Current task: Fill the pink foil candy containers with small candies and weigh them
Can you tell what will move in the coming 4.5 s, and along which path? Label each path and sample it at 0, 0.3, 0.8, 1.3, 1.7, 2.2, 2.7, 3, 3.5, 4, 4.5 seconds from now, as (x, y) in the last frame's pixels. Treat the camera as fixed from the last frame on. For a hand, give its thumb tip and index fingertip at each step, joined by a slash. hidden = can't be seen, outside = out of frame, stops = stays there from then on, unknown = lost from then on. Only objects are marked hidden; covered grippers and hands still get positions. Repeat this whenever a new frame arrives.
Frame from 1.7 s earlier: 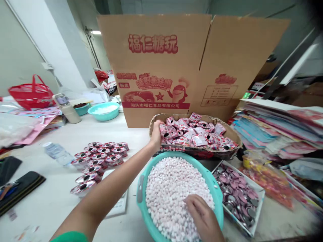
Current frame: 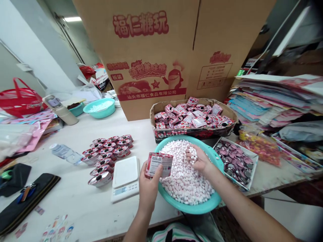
pink foil candy container: (159, 165) (176, 168) (177, 167) (177, 167) (176, 167) (176, 168) (177, 167) (177, 167) (177, 166) (176, 167) (174, 167)
handful of small white-pink candies: (192, 155) (192, 151) (185, 154) (183, 154) (182, 153) (181, 154) (180, 154) (180, 154) hidden hidden hidden
left hand: (163, 165)/(156, 159) (177, 176)/(173, 164) (177, 175)/(176, 161) (178, 173)/(176, 161) (179, 173)/(176, 161) (180, 172)/(176, 161) (180, 172)/(176, 161) (181, 172)/(175, 161) (181, 172)/(176, 162) (181, 171)/(175, 160) (180, 170)/(174, 158)
right hand: (187, 145)/(190, 149) (189, 141)/(191, 143) (184, 139)/(184, 145) (182, 140)/(182, 148) (182, 139)/(181, 146) (180, 139)/(178, 148) (183, 135)/(176, 148) (180, 137)/(175, 149) (178, 140)/(173, 155) (179, 139)/(172, 151) (176, 160)/(166, 158)

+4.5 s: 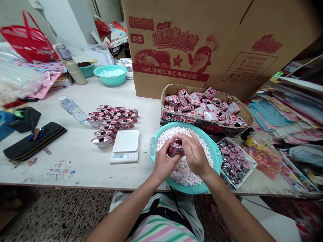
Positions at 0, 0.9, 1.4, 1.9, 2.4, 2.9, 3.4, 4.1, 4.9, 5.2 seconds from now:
pink foil candy container: (176, 149) (175, 149) (180, 154) (179, 156) (178, 155) (178, 155) (177, 153) (116, 139) (121, 138) (123, 139)
handful of small white-pink candies: hidden hidden (200, 144) (192, 143) (190, 141) (189, 142) hidden hidden hidden hidden
left hand: (181, 152)/(178, 141) (177, 155)/(173, 144) (179, 160)/(179, 149) (179, 162)/(180, 151) (179, 161)/(180, 150) (180, 160)/(180, 149) (178, 159)/(174, 149) (120, 142)/(113, 135) (124, 140)/(119, 134) (125, 143)/(118, 134)
right hand: (183, 141)/(172, 137) (180, 152)/(181, 153) (200, 133)/(203, 137) (193, 132)/(195, 138) (193, 128)/(192, 137) (191, 129)/(189, 139) (205, 125)/(199, 135) (208, 157)/(204, 163) unknown

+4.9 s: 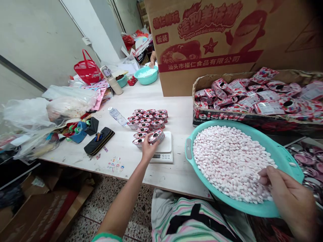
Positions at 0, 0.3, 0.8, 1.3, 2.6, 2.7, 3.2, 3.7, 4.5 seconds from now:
pink foil candy container: (156, 138) (157, 138) (158, 138) (158, 138) (196, 129) (179, 128) (156, 137) stops
left hand: (160, 140)/(154, 134) (160, 143)/(153, 134) (130, 165)/(131, 164) (139, 161)/(139, 158) (201, 135)/(196, 123) (184, 133)/(174, 124) (160, 140)/(154, 134) (153, 147)/(146, 139) (159, 143)/(152, 136)

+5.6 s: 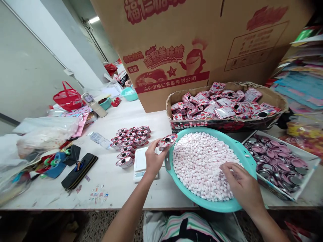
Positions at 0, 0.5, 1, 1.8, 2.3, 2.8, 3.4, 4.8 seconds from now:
pink foil candy container: (167, 142) (139, 154) (139, 156) (142, 158) (142, 158) (142, 158) (142, 159) (183, 138)
left hand: (167, 147)/(163, 139) (140, 157)/(135, 153) (141, 159)/(136, 155) (126, 175)/(122, 175) (121, 183)/(127, 181) (133, 176)/(129, 172) (144, 168)/(134, 159) (177, 144)/(182, 135)

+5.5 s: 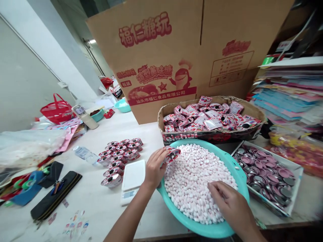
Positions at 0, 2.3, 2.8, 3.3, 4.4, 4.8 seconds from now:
pink foil candy container: (172, 156) (132, 174) stops
left hand: (164, 161)/(170, 151) (107, 212)/(109, 206) (105, 213)/(111, 208) (106, 212)/(111, 207) (103, 216)/(109, 209) (103, 217)/(108, 210)

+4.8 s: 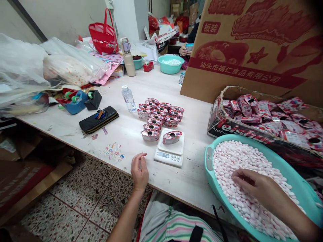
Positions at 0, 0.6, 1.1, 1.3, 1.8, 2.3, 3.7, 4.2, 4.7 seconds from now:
pink foil candy container: (172, 137) (172, 137) (172, 137) (172, 137) (172, 137) (172, 137) (173, 122) stops
left hand: (142, 158)/(146, 155) (143, 158)/(146, 155) (142, 159)/(146, 156) (142, 160)/(146, 156) (142, 159)/(146, 156) (143, 158)/(147, 155) (171, 123)/(175, 120) (171, 141)/(161, 131) (174, 149)/(159, 139)
right hand: (233, 178)/(235, 179) (212, 146)/(211, 146) (172, 132)/(171, 133) (173, 132)/(171, 134) (175, 129)/(172, 131) (175, 131)/(171, 133) unknown

